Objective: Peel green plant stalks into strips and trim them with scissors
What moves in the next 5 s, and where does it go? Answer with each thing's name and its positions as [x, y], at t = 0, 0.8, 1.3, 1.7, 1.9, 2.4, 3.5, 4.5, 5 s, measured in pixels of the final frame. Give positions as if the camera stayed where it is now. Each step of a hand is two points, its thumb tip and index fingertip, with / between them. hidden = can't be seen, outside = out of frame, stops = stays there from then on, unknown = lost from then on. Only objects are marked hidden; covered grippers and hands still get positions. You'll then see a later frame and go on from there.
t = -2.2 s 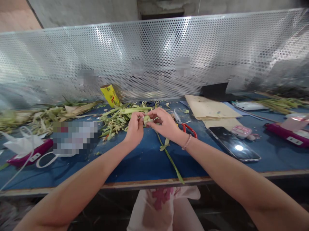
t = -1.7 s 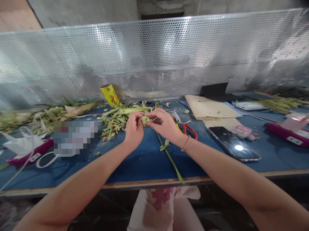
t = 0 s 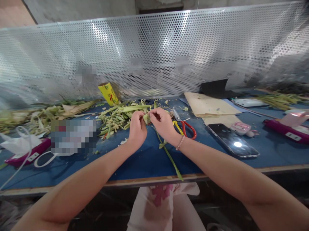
short green stalk piece: [147, 118] [150, 119] [153, 120] [148, 117] [147, 117] [151, 117] [149, 120] [146, 115] [147, 114]
left hand: [142, 119]/[145, 117] [146, 119]/[149, 120] [148, 122]/[151, 124] [146, 117]/[147, 118] [148, 117]/[146, 118] [149, 117]/[149, 119] [148, 118]/[149, 118] [144, 114]/[145, 116] [144, 113]/[145, 111]
right hand: [151, 115]/[148, 116] [152, 112]/[151, 116] [151, 111]/[150, 117] [151, 110]/[153, 115] [151, 113]/[152, 118] [153, 110]/[154, 116] [150, 122]/[145, 121] [154, 120]/[148, 121] [153, 122]/[148, 123]

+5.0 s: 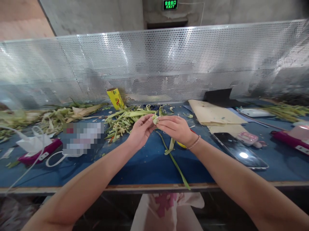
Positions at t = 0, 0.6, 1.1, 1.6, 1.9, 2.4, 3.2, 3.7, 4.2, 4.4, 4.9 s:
left hand: [152, 118]/[153, 117] [152, 119]/[154, 117] [149, 119]/[148, 121] [152, 120]/[148, 124] [153, 121]/[151, 122] [155, 122]/[155, 120] [152, 122]/[153, 121] [152, 122]/[152, 121] [155, 122]/[154, 122] stops
right hand: [160, 127]/[155, 128] [161, 128]/[155, 128] [159, 129]/[155, 129] [159, 129]/[153, 129] [159, 128]/[153, 129] [157, 123]/[155, 121] [159, 118]/[159, 119] [159, 118]/[158, 120] [158, 121]/[159, 122] [158, 122]/[159, 124] [157, 121]/[159, 122]

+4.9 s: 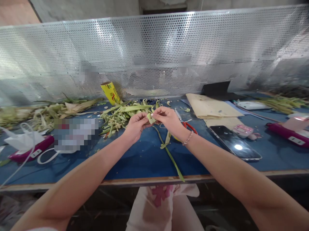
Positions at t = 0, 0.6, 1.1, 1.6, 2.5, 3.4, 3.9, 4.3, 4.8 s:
left hand: [151, 117]/[150, 118] [154, 118]/[152, 120] [152, 118]/[153, 118] [154, 119]/[152, 120] [155, 122]/[154, 121] [153, 126]/[155, 123] [152, 126]/[155, 126] [154, 126]/[155, 126] [156, 119]/[154, 126]

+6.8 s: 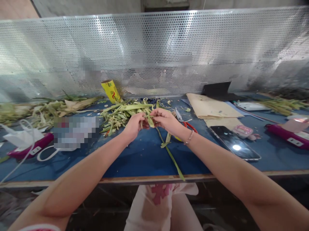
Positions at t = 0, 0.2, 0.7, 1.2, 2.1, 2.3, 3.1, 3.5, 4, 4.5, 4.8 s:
short green stalk piece: [150, 121] [150, 119] [149, 116] [147, 114] [149, 113] [150, 115] [147, 121] [151, 114] [154, 112] [154, 115] [153, 118]
left hand: [144, 120]/[146, 121] [145, 118]/[147, 118] [151, 121]/[148, 110] [146, 112]/[146, 110] [149, 116]/[144, 112] [148, 114]/[143, 109] [148, 113]/[145, 115] [152, 118]/[146, 115] [149, 113]/[153, 115] [149, 114]/[151, 119] [153, 120]/[149, 122]
right hand: [154, 118]/[152, 116] [155, 117]/[153, 115] [150, 118]/[155, 116] [156, 111]/[158, 115] [153, 115]/[156, 114] [151, 119]/[153, 117] [148, 125]/[150, 123] [154, 113]/[158, 113] [150, 116]/[155, 115] [151, 117]/[157, 115] [153, 119]/[157, 115]

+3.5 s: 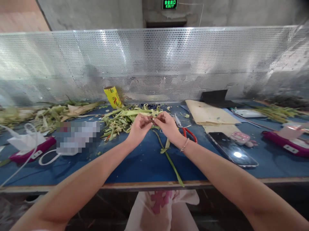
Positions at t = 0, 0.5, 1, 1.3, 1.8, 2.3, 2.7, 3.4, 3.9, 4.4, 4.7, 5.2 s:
left hand: [153, 124]/[147, 121] [150, 118]/[154, 121] [150, 119]/[152, 125] [154, 125]/[149, 128] [152, 126]/[148, 124] [153, 124]/[147, 120] [151, 121]/[148, 125] [150, 123]/[148, 127] [153, 125]/[152, 127] [154, 125]/[152, 128] [152, 127]/[150, 128] [152, 121]/[149, 124]
right hand: [154, 119]/[159, 119] [151, 122]/[156, 121] [152, 122]/[158, 121] [153, 124]/[157, 121] [153, 123]/[151, 122] [153, 120]/[154, 121] [156, 120]/[154, 117] [154, 126]/[153, 125] [157, 119]/[156, 120] [156, 118]/[157, 120] [155, 121]/[154, 124] [154, 126]/[153, 131]

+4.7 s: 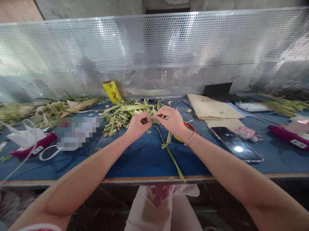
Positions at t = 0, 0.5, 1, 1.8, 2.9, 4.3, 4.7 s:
short green stalk piece: [153, 119] [151, 120] [152, 118] [152, 117] [151, 116] [148, 115] [148, 113]
left hand: [152, 122]/[150, 123] [151, 116]/[149, 119] [152, 118]/[148, 120] [151, 117]/[150, 118] [152, 120]/[151, 117] [150, 117]/[150, 114] [152, 115]/[149, 112]
right hand: [155, 116]/[154, 119] [154, 121]/[153, 126] [157, 112]/[157, 115] [155, 115]/[154, 115] [154, 116]/[152, 117] [152, 118]/[151, 120] [154, 114]/[155, 116]

